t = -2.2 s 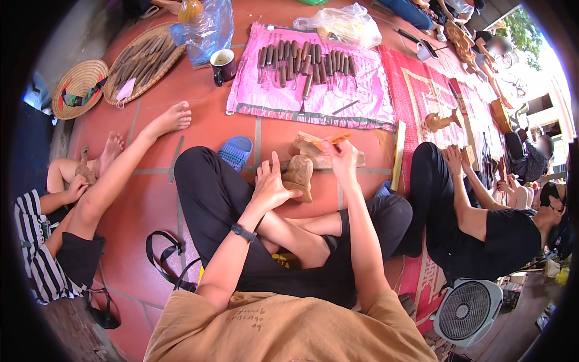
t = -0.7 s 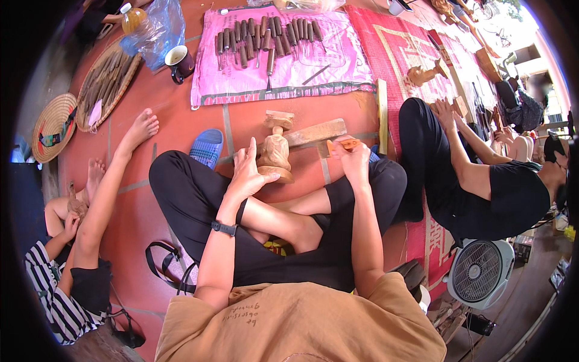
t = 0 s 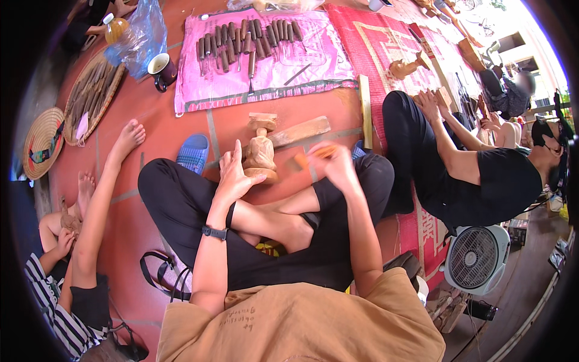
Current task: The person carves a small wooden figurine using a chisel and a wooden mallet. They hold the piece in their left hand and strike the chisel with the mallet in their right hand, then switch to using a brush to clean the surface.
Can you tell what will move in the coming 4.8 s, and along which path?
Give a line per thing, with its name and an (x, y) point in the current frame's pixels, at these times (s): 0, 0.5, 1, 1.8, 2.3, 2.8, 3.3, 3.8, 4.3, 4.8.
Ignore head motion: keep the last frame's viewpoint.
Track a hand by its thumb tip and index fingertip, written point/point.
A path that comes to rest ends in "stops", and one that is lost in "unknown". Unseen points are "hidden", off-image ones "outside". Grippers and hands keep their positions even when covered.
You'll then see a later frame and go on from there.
orange-handled brush: (314, 156) (360, 122) (367, 117) (329, 103) (323, 101) (307, 79) (321, 79) stops
flat metal carving blade: (298, 74) (298, 74) (298, 74) (298, 74) (298, 74) (298, 74) (298, 74) (296, 73) (291, 70) (310, 64)
left hand: (264, 179)/(235, 141) (263, 178)/(235, 140) (264, 179)/(236, 140) (265, 180)/(237, 142) (266, 179)/(239, 144) (270, 179)/(243, 143) (272, 180)/(244, 142) (232, 148)/(229, 142) (250, 150)/(249, 151) (267, 166)/(255, 149)
right hand: (314, 159)/(313, 155) (356, 124)/(357, 122) (364, 117)/(364, 115) (339, 99)/(338, 98) (326, 97)/(328, 98) (305, 89)/(303, 84) (297, 93)/(312, 77) (289, 86)/(290, 79) (290, 82)/(301, 75) (291, 81)/(293, 79)

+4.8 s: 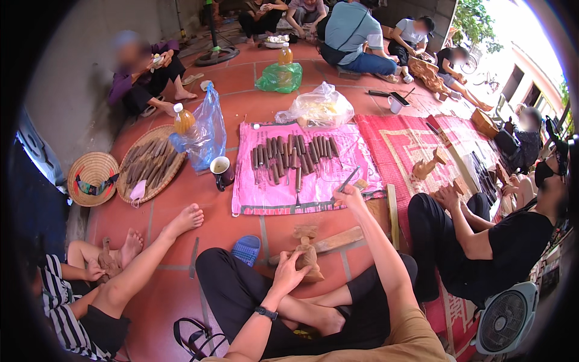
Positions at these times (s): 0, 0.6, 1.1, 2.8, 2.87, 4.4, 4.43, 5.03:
flat metal carving blade: (346, 182) (341, 226) (336, 231) (305, 235) (304, 238) (296, 239) stops
left hand: (309, 267)/(300, 253) (307, 263)/(296, 245) (306, 264)/(300, 245) (313, 279)/(289, 257) (314, 279)/(290, 258) (313, 277)/(292, 256) stops
right hand: (332, 196)/(334, 194) (325, 234)/(323, 234) (323, 238)/(324, 237) (304, 251)/(304, 249) (303, 254)/(304, 251) (298, 252)/(300, 249) stops

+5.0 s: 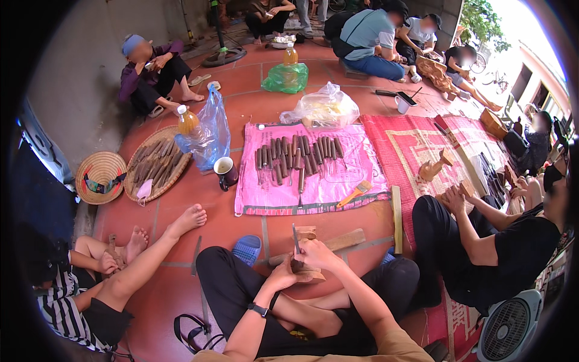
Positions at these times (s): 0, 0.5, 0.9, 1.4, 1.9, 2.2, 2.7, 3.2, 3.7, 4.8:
flat metal carving blade: (296, 241) (298, 233) (298, 237) (298, 239) (305, 229) (307, 230) (302, 240) (303, 229) (299, 237) (302, 234)
right hand: (297, 256)/(298, 253) (297, 248)/(300, 245) (295, 248)/(298, 245) (299, 254)/(300, 250) (300, 247)/(301, 243) (303, 244)/(304, 241) (300, 254)/(300, 250) (299, 244)/(301, 240) (297, 257)/(299, 250) (298, 251)/(299, 247)

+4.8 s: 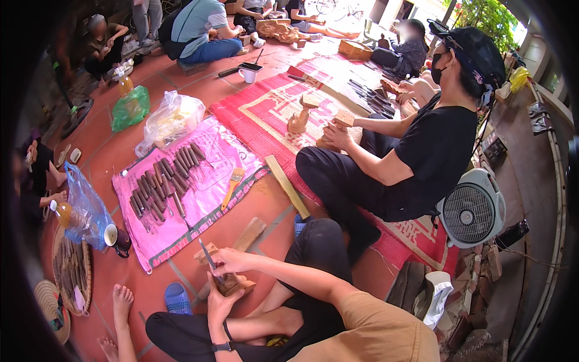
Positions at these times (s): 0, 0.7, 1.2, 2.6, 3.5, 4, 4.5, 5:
carved wooden figurine: (224, 278) (225, 277) (224, 277) (229, 266) stops
flat metal carving blade: (208, 256) (208, 253) (207, 259) (220, 244) (222, 234) (227, 236) stops
left hand: (244, 292)/(208, 272) (244, 291)/(208, 271) (243, 292)/(208, 272) (252, 278)/(215, 263) stops
right hand: (216, 274)/(214, 269) (216, 272)/(214, 267) (219, 276)/(217, 270) (234, 263)/(229, 261) (226, 252)/(223, 250) (222, 250)/(224, 250) (230, 254)/(229, 253) (232, 253)/(229, 252)

